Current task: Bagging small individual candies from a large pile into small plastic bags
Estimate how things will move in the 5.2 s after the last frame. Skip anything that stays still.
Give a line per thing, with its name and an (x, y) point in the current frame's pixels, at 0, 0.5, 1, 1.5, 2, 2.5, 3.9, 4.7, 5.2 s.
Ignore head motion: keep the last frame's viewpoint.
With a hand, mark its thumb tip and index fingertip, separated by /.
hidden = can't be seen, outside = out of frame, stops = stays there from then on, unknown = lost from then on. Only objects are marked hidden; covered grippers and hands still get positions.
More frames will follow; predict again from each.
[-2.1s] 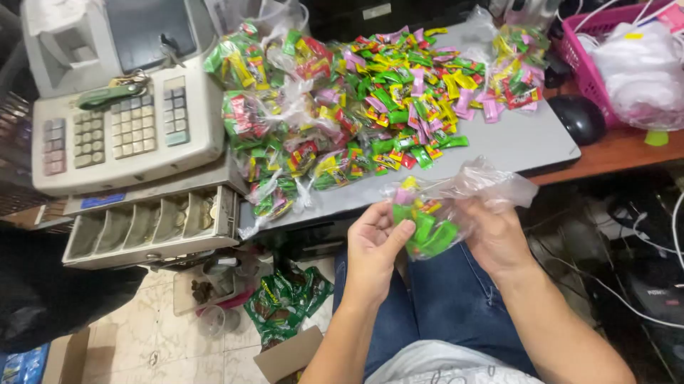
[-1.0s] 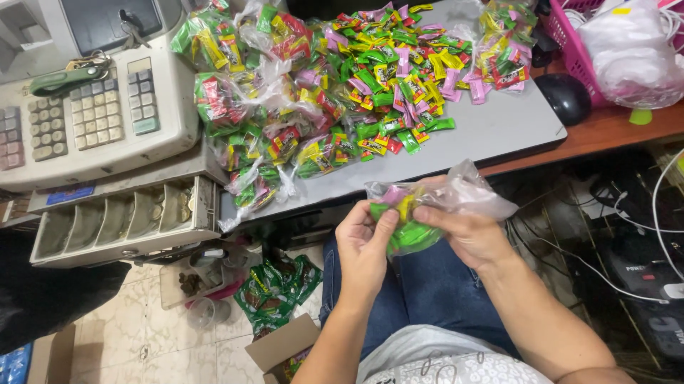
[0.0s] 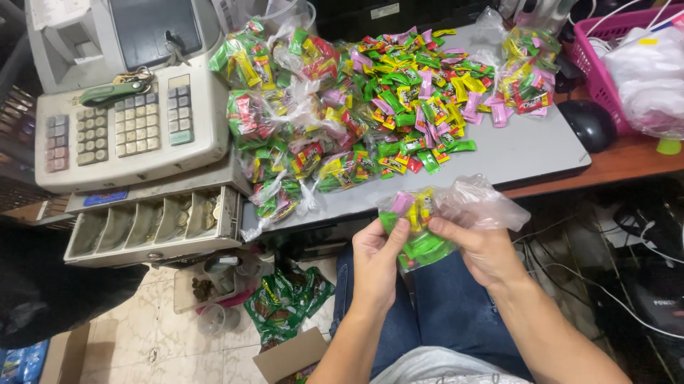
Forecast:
small clear plastic bag: (445, 218) (443, 218) (436, 219) (438, 205) (434, 214) (437, 224) (444, 230) (431, 225) (427, 256)
left hand: (407, 220)/(412, 221) (403, 217)/(412, 216) (398, 218)/(405, 217) (422, 239)/(405, 217) (414, 230)/(407, 219) (417, 232)/(409, 218) (408, 227)/(415, 233) (412, 232)/(399, 216) (414, 252)/(408, 260)
right hand: (426, 221)/(432, 189) (427, 221)/(431, 194) (431, 246)/(433, 216) (430, 221)/(427, 205) (430, 223)/(438, 190) (429, 245)/(435, 191) (439, 225)/(444, 200) (453, 211)/(452, 192) (431, 257)/(441, 265)

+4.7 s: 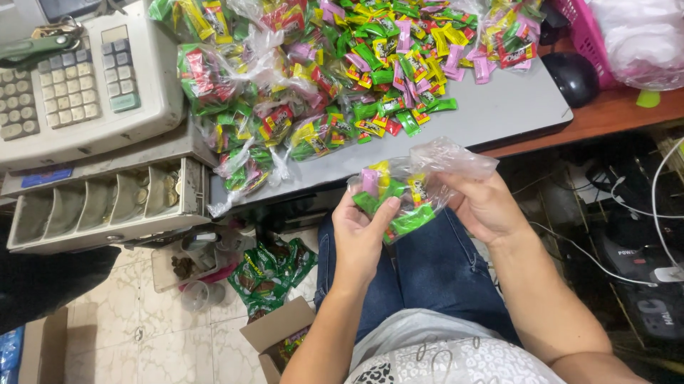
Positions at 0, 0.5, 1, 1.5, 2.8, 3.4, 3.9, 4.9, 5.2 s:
small clear plastic bag: (415, 189) (411, 222) (418, 217) (413, 228) (382, 236) (384, 225) (428, 179) (444, 174) (437, 160)
bunch of yellow and pink candies: hidden hidden hidden hidden (448, 30) outside (447, 47) (411, 143) hidden
left hand: (395, 197)/(381, 181) (398, 218)/(392, 227) unknown
right hand: (438, 173)/(436, 153) (416, 223)/(425, 230) (419, 226)/(424, 222) (426, 215)/(433, 218) (437, 52)/(439, 19) (474, 6)/(470, 1) (439, 49)/(438, 34) (427, 162)/(435, 152) (426, 136)/(398, 133)

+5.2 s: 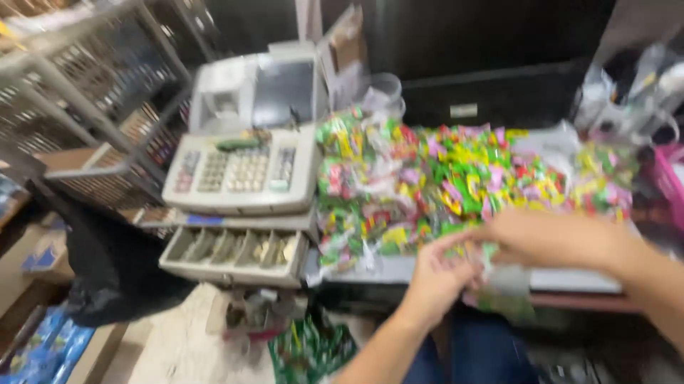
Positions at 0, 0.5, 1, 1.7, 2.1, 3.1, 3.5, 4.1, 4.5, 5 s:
small clear plastic bag: (504, 286) (484, 285) (487, 292) (501, 179) (515, 140) (519, 145) (526, 141) (507, 137) (507, 108) (500, 180)
left hand: (482, 266)/(477, 235) (474, 293)/(469, 252) (474, 298)/(470, 261) (472, 196)/(456, 171) (469, 180)/(465, 182) (489, 159)/(471, 177) (479, 154)/(477, 152) (488, 90)/(493, 93) (508, 62)/(509, 60) (470, 193)/(470, 169)
right hand: (496, 261)/(470, 252) (521, 189)/(518, 181) (513, 192)/(512, 183) (493, 193)/(485, 184) (501, 151)/(499, 150) (531, 141)/(528, 140) (542, 140)/(532, 140) (532, 150)/(546, 143) (538, 148)/(549, 136) (541, 183)/(537, 165)

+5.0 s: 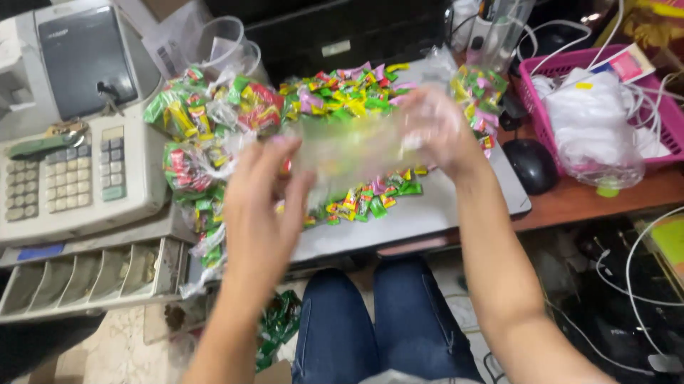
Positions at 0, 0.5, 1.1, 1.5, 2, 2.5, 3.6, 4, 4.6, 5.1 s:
small clear plastic bag: (358, 147) (417, 308) (390, 302) (394, 273) (390, 278) (390, 276) (394, 267) (384, 265) (391, 266) (399, 261)
pink wrapped candy: hidden (425, 165) (436, 159) (448, 193) (374, 271) hidden hidden hidden hidden hidden
pink wrapped candy: hidden hidden hidden hidden hidden hidden (411, 155) (381, 261) hidden hidden
left hand: (314, 177)/(307, 149) (404, 305)/(401, 298) (364, 302)/(389, 297) (375, 273)/(396, 259) (383, 283)/(395, 252) (382, 286)/(395, 259) (387, 280)/(393, 252) (385, 268)/(390, 239) (386, 276)/(393, 245) (394, 274)/(397, 239)
right hand: (408, 138)/(404, 118) (418, 290)/(405, 277) (452, 163)/(448, 163) (440, 191)/(438, 179) (382, 271)/(377, 264) (433, 204)/(439, 194) (418, 169)/(421, 157) (394, 270)/(388, 267) (427, 179)/(416, 175) (419, 210)/(412, 187)

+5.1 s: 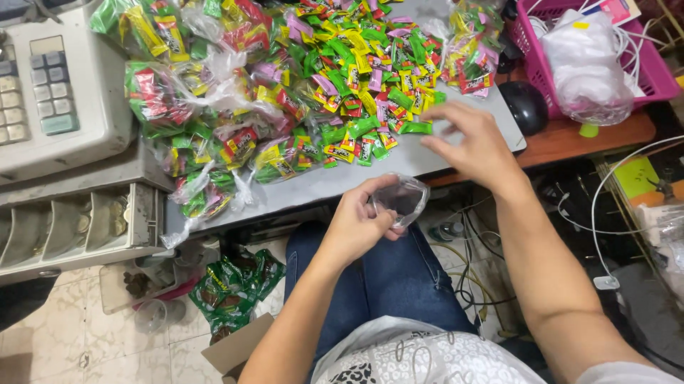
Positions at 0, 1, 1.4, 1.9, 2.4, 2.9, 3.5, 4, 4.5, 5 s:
small clear plastic bag: (401, 201) (392, 205) (402, 204) (400, 204) (398, 194) (398, 195) (393, 202) (387, 196) stops
yellow wrapped candy: (426, 105) (401, 203) hidden hidden hidden hidden hidden hidden hidden hidden
green wrapped candy: hidden hidden (431, 38) (435, 31) (438, 32) (436, 50) (400, 154) hidden hidden hidden
bunch of yellow, pink and green candies: hidden hidden hidden hidden hidden hidden hidden hidden (370, 54) (410, 27)
left hand: (396, 213)/(397, 180) (399, 212)/(397, 177) (395, 215)/(399, 181) (393, 214)/(399, 181) (393, 206)/(396, 173) (393, 204)/(395, 172) (395, 196)/(389, 160) (389, 204)/(384, 168) (386, 211)/(382, 174) (388, 210)/(387, 175)
right hand: (423, 147)/(417, 121) (404, 206)/(391, 200) (438, 56)/(428, 32) (430, 38)/(426, 30) (429, 47)/(429, 28) (426, 65)/(433, 46) (393, 173)/(392, 151) (404, 199)/(401, 191) (372, 86)/(360, 51) (408, 44)/(409, 34)

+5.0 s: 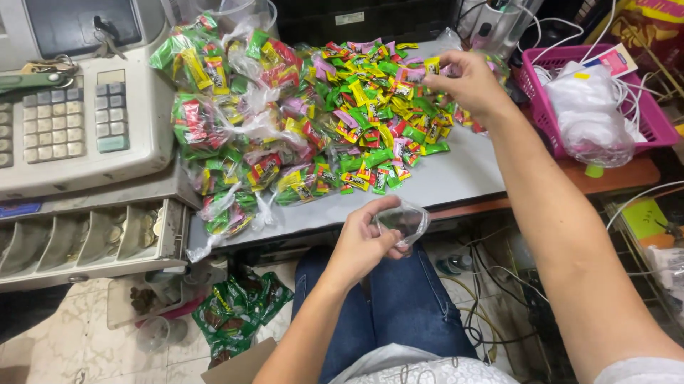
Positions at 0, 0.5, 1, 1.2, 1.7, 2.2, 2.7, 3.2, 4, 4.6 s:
bunch of yellow, pink and green candies: (425, 70) (432, 116) (411, 214) (408, 211) (428, 205) hidden hidden hidden hidden hidden
bunch of green and yellow candies: hidden hidden hidden hidden hidden (420, 137) (441, 128) (426, 213) hidden hidden
red wrapped candy: hidden hidden hidden hidden hidden hidden (399, 131) (399, 131) (398, 130) (406, 175)
right hand: (423, 84)/(424, 76) (430, 127)/(430, 111) (415, 215)/(399, 211) (411, 212)/(399, 204) (402, 229)/(400, 207) (418, 150)/(415, 121) (434, 137)/(426, 124) (426, 207)/(400, 212) (403, 139)/(393, 127) (404, 185)/(391, 166)

